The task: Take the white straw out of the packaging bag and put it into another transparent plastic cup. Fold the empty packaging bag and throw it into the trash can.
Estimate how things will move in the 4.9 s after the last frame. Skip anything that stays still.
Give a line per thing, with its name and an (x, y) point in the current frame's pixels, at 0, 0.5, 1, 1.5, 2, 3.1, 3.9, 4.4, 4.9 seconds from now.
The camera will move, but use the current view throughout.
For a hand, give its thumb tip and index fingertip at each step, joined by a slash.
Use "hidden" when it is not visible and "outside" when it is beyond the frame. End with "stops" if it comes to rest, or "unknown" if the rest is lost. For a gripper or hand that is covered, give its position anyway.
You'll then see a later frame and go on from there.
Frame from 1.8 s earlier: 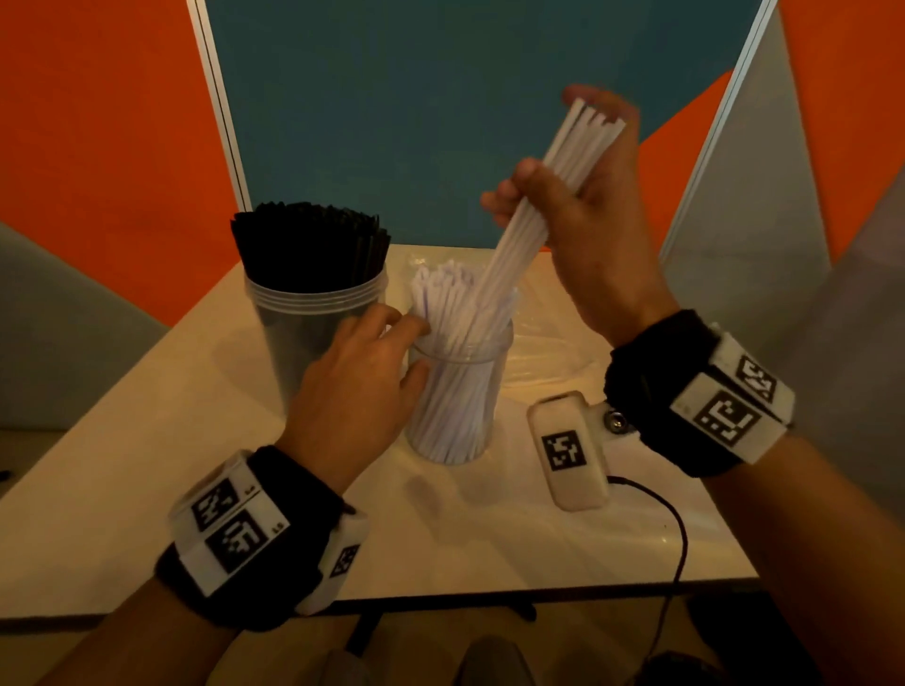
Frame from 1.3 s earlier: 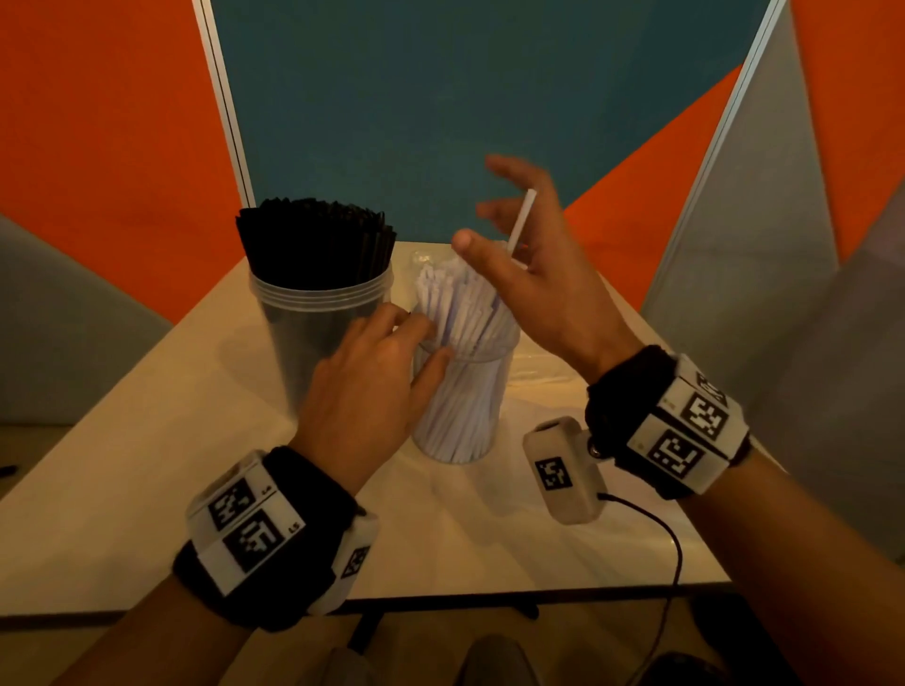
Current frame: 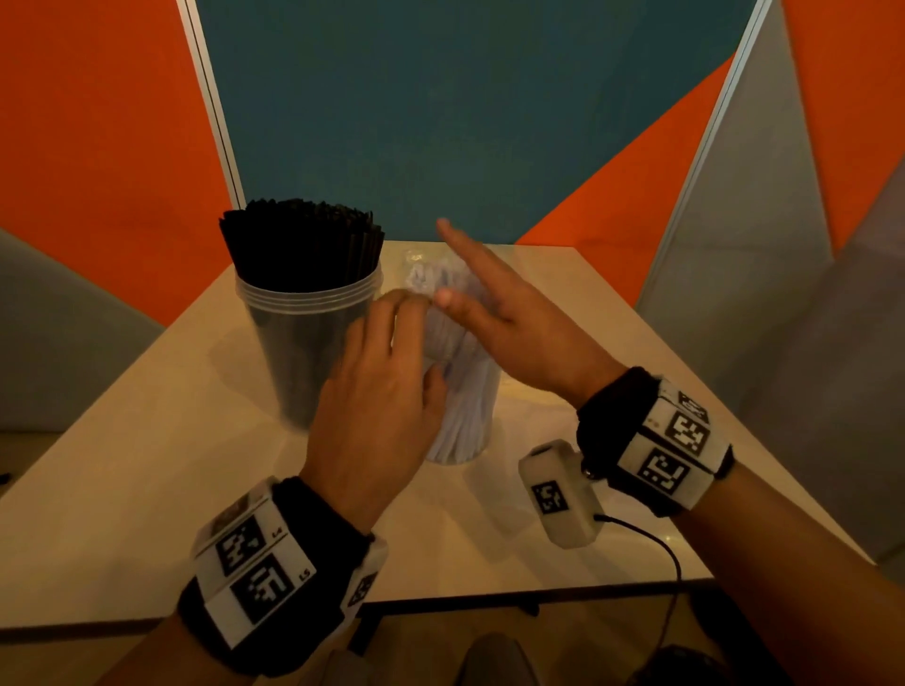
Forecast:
translucent packaging bag with red print: (618, 470) (618, 470) (618, 470) (582, 497) (582, 532) (646, 570) (664, 549) (656, 546) (676, 554)
left hand: (436, 366)/(432, 304) (483, 360)/(487, 281) (488, 358)/(497, 268) outside/(603, 598) (590, 646)/(582, 551) (598, 648)/(598, 607) (555, 560)/(548, 536) (546, 603)/(583, 546) (557, 545)/(565, 534)
right hand: (440, 293)/(443, 228) (589, 267)/(569, 245) (563, 480)/(547, 437) (528, 471)/(549, 468) (563, 482)/(537, 470) (613, 623)/(598, 560) (618, 545)/(614, 538) (637, 556)/(620, 550) (626, 542)/(628, 527)

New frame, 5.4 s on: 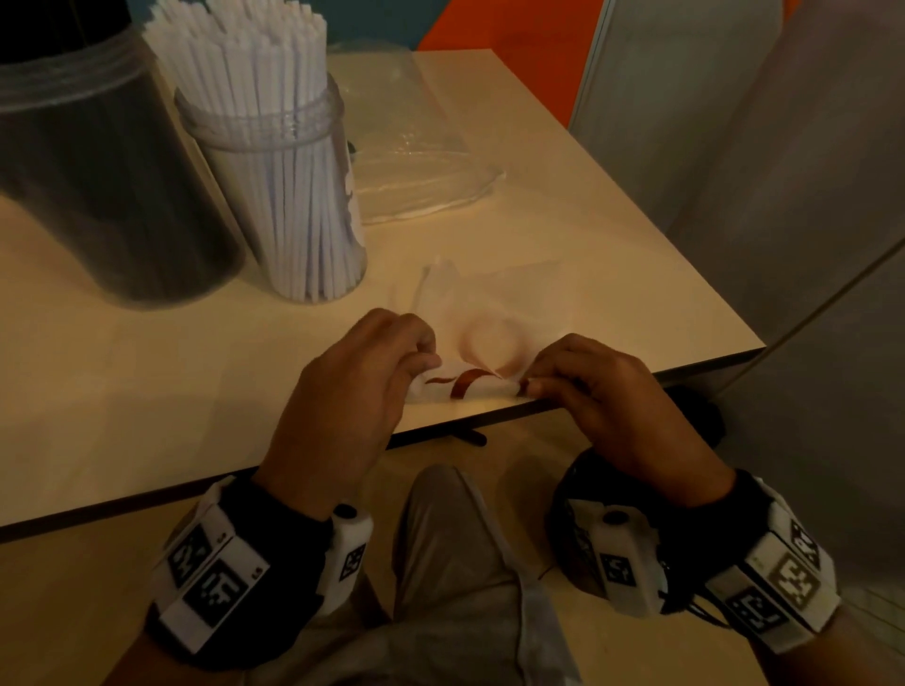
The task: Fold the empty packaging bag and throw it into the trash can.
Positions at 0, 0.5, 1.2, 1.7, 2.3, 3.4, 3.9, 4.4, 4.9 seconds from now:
translucent packaging bag with red print: (488, 339) (480, 356) (482, 369) (481, 385) (477, 368) (434, 255) (415, 238) (491, 231) (503, 312)
clear plastic packaging bag: (410, 146) (410, 146) (410, 146) (410, 146) (410, 146) (410, 146) (408, 145) (527, 228) (516, 240)
left hand: (436, 349)/(434, 357) (455, 362)/(437, 356) (459, 380)/(447, 377) (469, 429)/(453, 392) (460, 375)/(463, 365) (414, 234)/(424, 208) (403, 224)/(419, 216) (482, 226)/(500, 213) (511, 300)/(512, 300)
right hand: (529, 385)/(516, 391) (510, 424)/(501, 389) (515, 386)/(510, 378) (513, 377)/(502, 391) (510, 369)/(489, 367) (468, 277)/(444, 244) (462, 217)/(448, 209) (574, 361)/(542, 335) (542, 425)/(497, 301)

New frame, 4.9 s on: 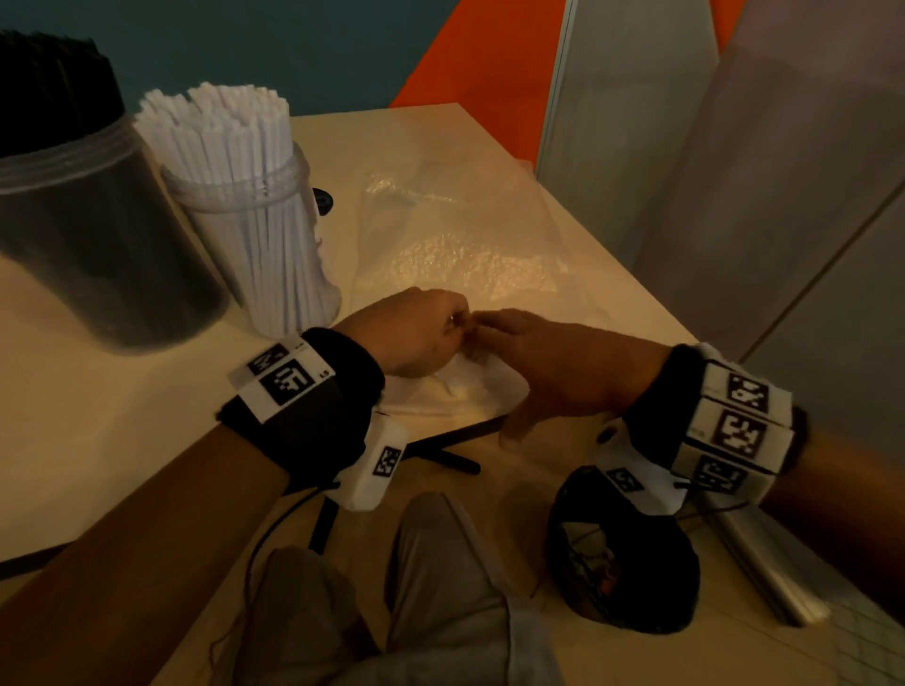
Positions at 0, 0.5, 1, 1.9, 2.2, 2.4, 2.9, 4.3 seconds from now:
translucent packaging bag with red print: (461, 339) (474, 368) hidden hidden hidden hidden hidden hidden
clear plastic packaging bag: (460, 276) (453, 293) (454, 301) (448, 307) (449, 307) (462, 309) (460, 314) (477, 365)
left hand: (466, 328)/(470, 328) (477, 386)/(457, 371) (482, 406)/(501, 333) (458, 397)/(486, 355) (438, 374)/(472, 343) (477, 414)/(485, 348) (443, 349)/(449, 329) (445, 362)/(466, 351)
right hand: (500, 441)/(456, 330) (494, 377)/(468, 356) (486, 352)/(481, 360) (495, 357)/(490, 361) (486, 417)/(480, 361) (503, 372)/(490, 369) (488, 391)/(467, 335) (480, 404)/(474, 332)

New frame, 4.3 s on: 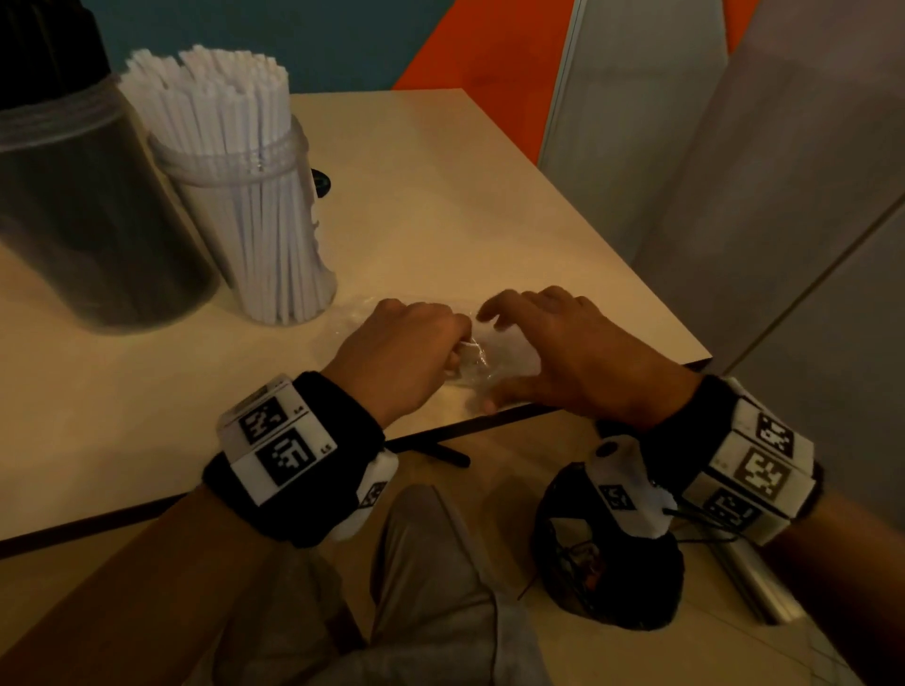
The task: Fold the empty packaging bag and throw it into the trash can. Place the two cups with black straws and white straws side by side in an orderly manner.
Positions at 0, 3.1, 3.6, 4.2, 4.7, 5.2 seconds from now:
clear plastic cup of white straws: (240, 192) (240, 192) (240, 192) (251, 198) (424, 129) (449, 88)
large plastic cup of black straws: (74, 168) (74, 168) (74, 168) (76, 163) (312, 109) (356, 76)

